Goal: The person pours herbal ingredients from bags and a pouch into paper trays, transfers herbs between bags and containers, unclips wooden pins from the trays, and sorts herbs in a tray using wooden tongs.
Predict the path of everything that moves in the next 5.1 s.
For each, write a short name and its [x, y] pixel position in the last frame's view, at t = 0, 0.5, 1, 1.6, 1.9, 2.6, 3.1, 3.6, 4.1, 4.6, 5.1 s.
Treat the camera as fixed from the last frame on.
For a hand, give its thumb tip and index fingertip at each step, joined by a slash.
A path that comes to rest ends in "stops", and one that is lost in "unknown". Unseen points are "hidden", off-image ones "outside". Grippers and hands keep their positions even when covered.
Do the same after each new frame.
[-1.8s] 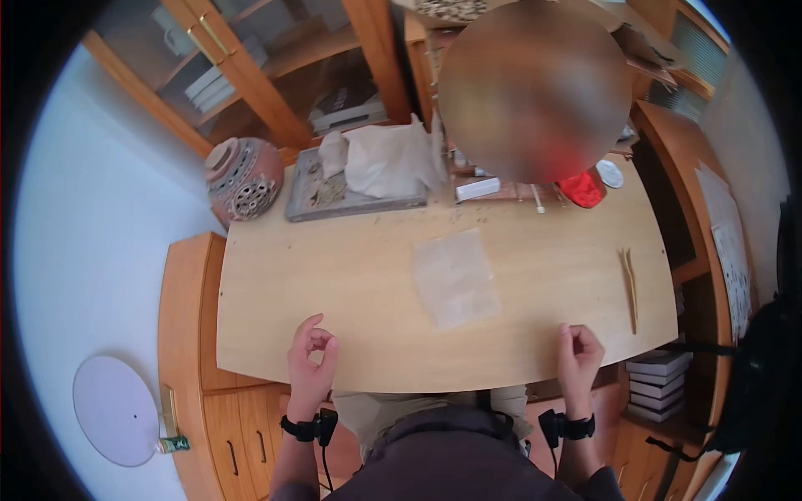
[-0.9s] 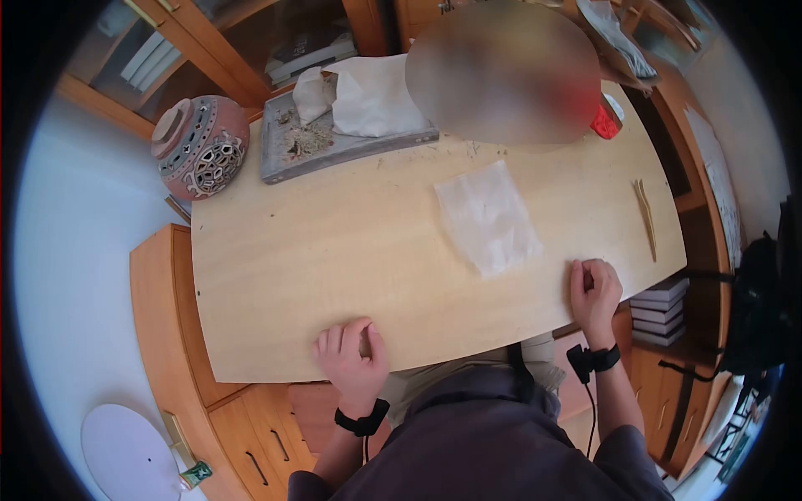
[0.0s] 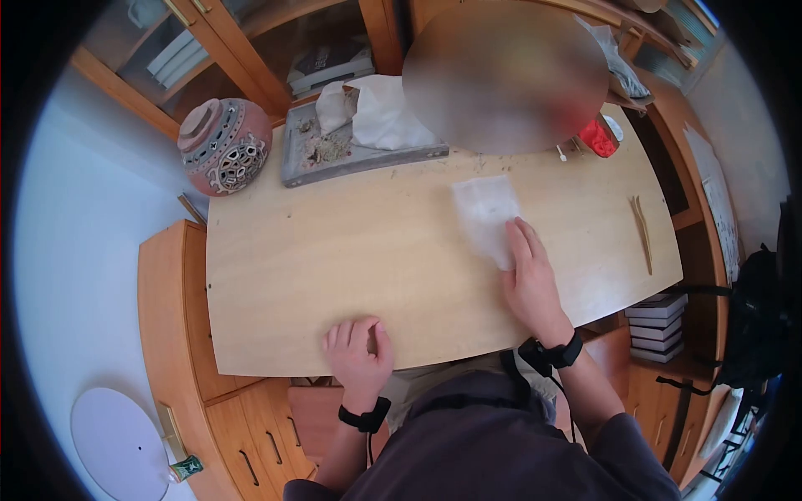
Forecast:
small empty translucent bag: [489, 218] [484, 137] [448, 85] [459, 91] [461, 100] stops
long translucent herb bag: [617, 60] [617, 60] [617, 60] [617, 60] [617, 60] [617, 60] [621, 61] [626, 62] [651, 138] [439, 290] [434, 296]
brown paper tray: [622, 88] [622, 88] [622, 88] [622, 88] [622, 88] [622, 88] [626, 83] [630, 79] [665, 155] [459, 288] [459, 288]
dried herb mix: hidden hidden hidden hidden hidden hidden hidden [634, 84] [661, 168] [470, 286] [457, 293]
right hand: [508, 269]/[513, 225] [491, 186]/[488, 150] [460, 116]/[460, 92] [461, 134]/[463, 112] [463, 135]/[481, 101] [542, 280]/[544, 278] [546, 279]/[548, 278] [643, 97]/[635, 118] [663, 201]/[655, 227] [528, 278]/[532, 266] [486, 296]/[470, 263]

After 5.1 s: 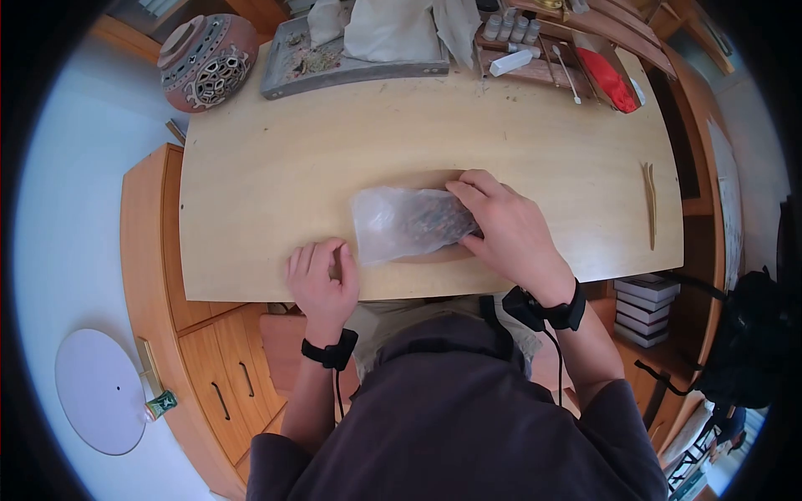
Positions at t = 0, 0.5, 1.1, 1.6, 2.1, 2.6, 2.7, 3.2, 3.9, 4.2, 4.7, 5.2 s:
long translucent herb bag: [414, 223] [453, 170] [397, 236] [248, 244] [236, 270] [239, 264] [239, 264] [309, 252] [428, 203] [437, 210] [442, 216] [478, 202]
brown paper tray: [426, 219] [426, 219] [426, 219] [435, 213] [389, 141] [398, 145] [408, 173] [418, 203] stops
dried herb mix: [439, 220] [468, 198] [452, 242] [288, 232] [268, 256] [272, 251] [272, 250] [351, 244] [469, 221] [477, 227] [499, 236] [511, 217]
left hand: [343, 248]/[341, 247] [358, 268]/[348, 249] [422, 241]/[411, 194] [256, 239]/[252, 215] [234, 267]/[226, 247] [240, 261]/[235, 243] [240, 261]/[235, 241] [308, 248]/[314, 212] [348, 247]/[334, 205] [364, 243]/[358, 211] [358, 225]/[371, 213] [379, 228]/[389, 213]
right hand: [472, 229]/[457, 188] [483, 222]/[489, 197] [481, 241]/[483, 198] [484, 259]/[486, 243] [449, 144]/[441, 154] [469, 181]/[462, 177] [463, 215]/[460, 209] [418, 276]/[422, 253] [477, 238]/[472, 210] [488, 241]/[480, 206] [513, 224]/[494, 202] [525, 213]/[523, 189]

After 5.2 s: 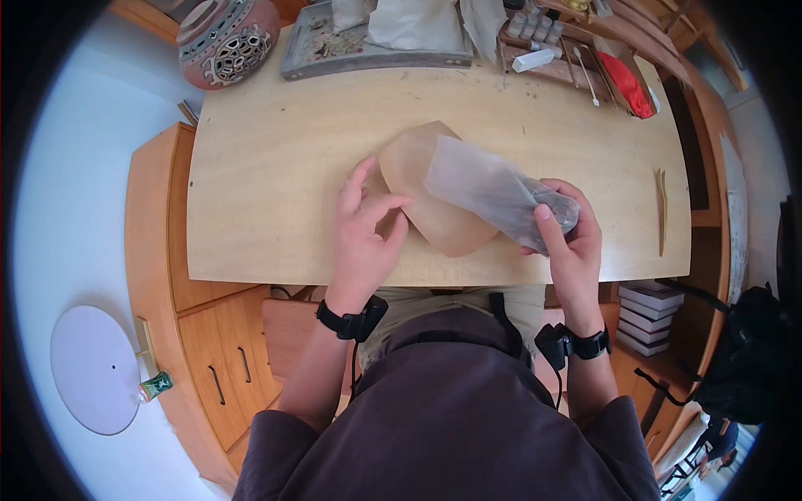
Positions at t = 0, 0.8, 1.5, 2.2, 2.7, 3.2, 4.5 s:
long translucent herb bag: [496, 193] [454, 168] [472, 154] [511, 144] [500, 156] [508, 155] [515, 178]
dried herb mix: [529, 210] [473, 170] [433, 185] [442, 189] stops
left hand: [395, 213]/[406, 198] [405, 230]/[404, 225] stops
right hand: [545, 205]/[542, 183] [463, 152]/[466, 114] [468, 113]/[471, 80] [531, 96]/[533, 73] [517, 110]/[517, 90] [526, 119]/[537, 81] [572, 171]/[564, 153]

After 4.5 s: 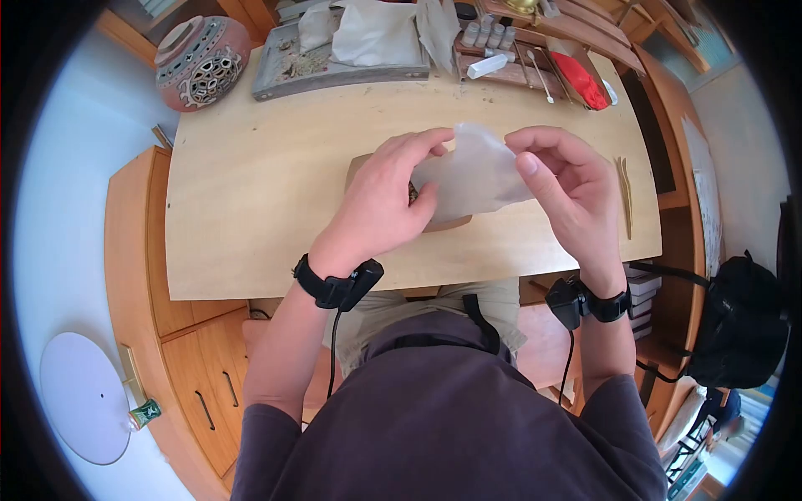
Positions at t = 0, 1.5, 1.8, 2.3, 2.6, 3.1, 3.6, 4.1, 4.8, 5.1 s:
long translucent herb bag: [471, 175] [438, 159] [439, 159] [489, 135] [513, 129] [506, 132] stops
left hand: [434, 187]/[444, 136] [401, 174]/[396, 131] [396, 175]/[390, 131] [381, 191]/[386, 154] [387, 202]/[397, 184] [397, 208]/[404, 197] [378, 224]/[383, 210] [397, 219]/[399, 200] [405, 235]/[409, 205] [405, 247]/[409, 219]
right hand: [518, 158]/[511, 144] [510, 142]/[507, 133] [507, 143]/[502, 132] [589, 125]/[577, 121] [574, 170]/[561, 167] [442, 201]/[438, 183] [453, 211]/[445, 198] [423, 208]/[412, 188] [434, 224]/[432, 203] [439, 234]/[438, 212]

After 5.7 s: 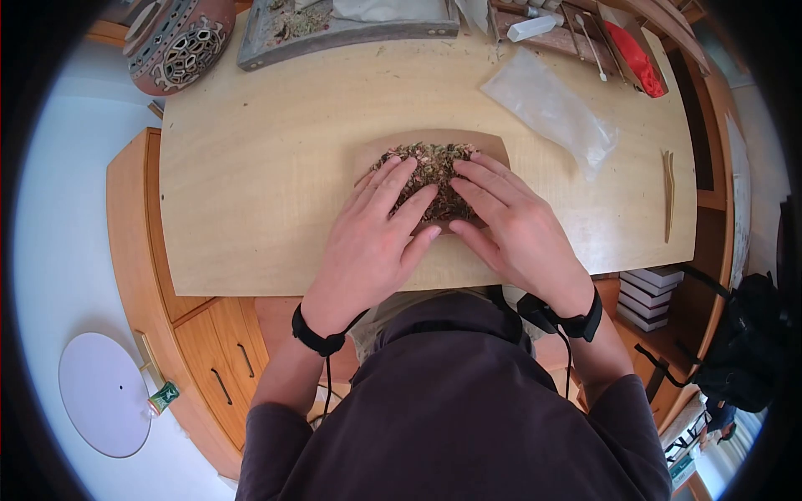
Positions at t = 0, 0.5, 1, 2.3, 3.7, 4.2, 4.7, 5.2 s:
brown paper tray: [432, 180] [432, 180] [432, 180] [432, 180] [430, 190] [467, 184] hidden [688, 15]
dried herb mix: [430, 179] [433, 173] [429, 180] [433, 180] [431, 188] [468, 178] hidden [672, 5]
left hand: [430, 227]/[428, 189] [444, 254]/[452, 204] [437, 259]/[443, 209] [370, 240]/[346, 189] [368, 238]/[339, 198] [366, 243]/[336, 198] [367, 239]/[348, 199] [368, 238]/[354, 201]
right hand: [462, 224]/[462, 182] [473, 243]/[471, 212] [470, 225]/[471, 182] [526, 189]/[524, 171] [520, 163]/[527, 142] [549, 169]/[542, 165] unknown

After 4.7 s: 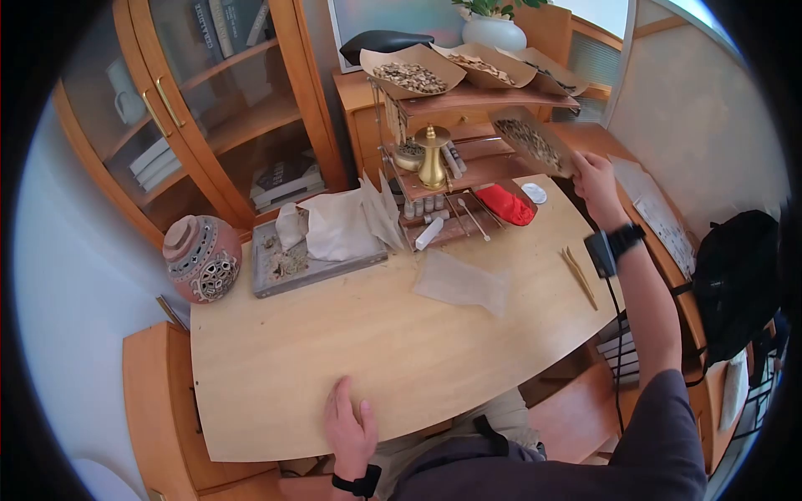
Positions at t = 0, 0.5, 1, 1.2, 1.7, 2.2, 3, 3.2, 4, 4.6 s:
brown paper tray: [531, 142] [513, 141] stops
brown paper tray: [506, 200] [506, 200] [518, 198] [548, 224] [434, 359] [378, 366] stops
red drawstring pouch: [505, 204] [505, 204] [517, 202] [549, 230] [445, 362] [390, 366] [368, 359] [371, 362] [397, 366] [400, 372]
dried herb mix: [529, 142] [509, 137] stops
left hand: [364, 403]/[346, 381] [364, 402]/[351, 381] [364, 401]/[353, 380] [365, 400]/[353, 380] [370, 401]/[362, 379] [383, 394]/[380, 370] [366, 364]/[362, 359] [365, 364]/[359, 361] [316, 356]/[326, 359] [360, 378]/[345, 365]
right hand: [573, 152]/[566, 162] [560, 165]/[557, 170] [544, 203]/[540, 216] [579, 233]/[573, 247] [482, 337]/[480, 343] [449, 346]/[446, 345] [448, 355]/[447, 356] [446, 356]/[446, 350] [415, 374]/[408, 337] [418, 375]/[411, 342]

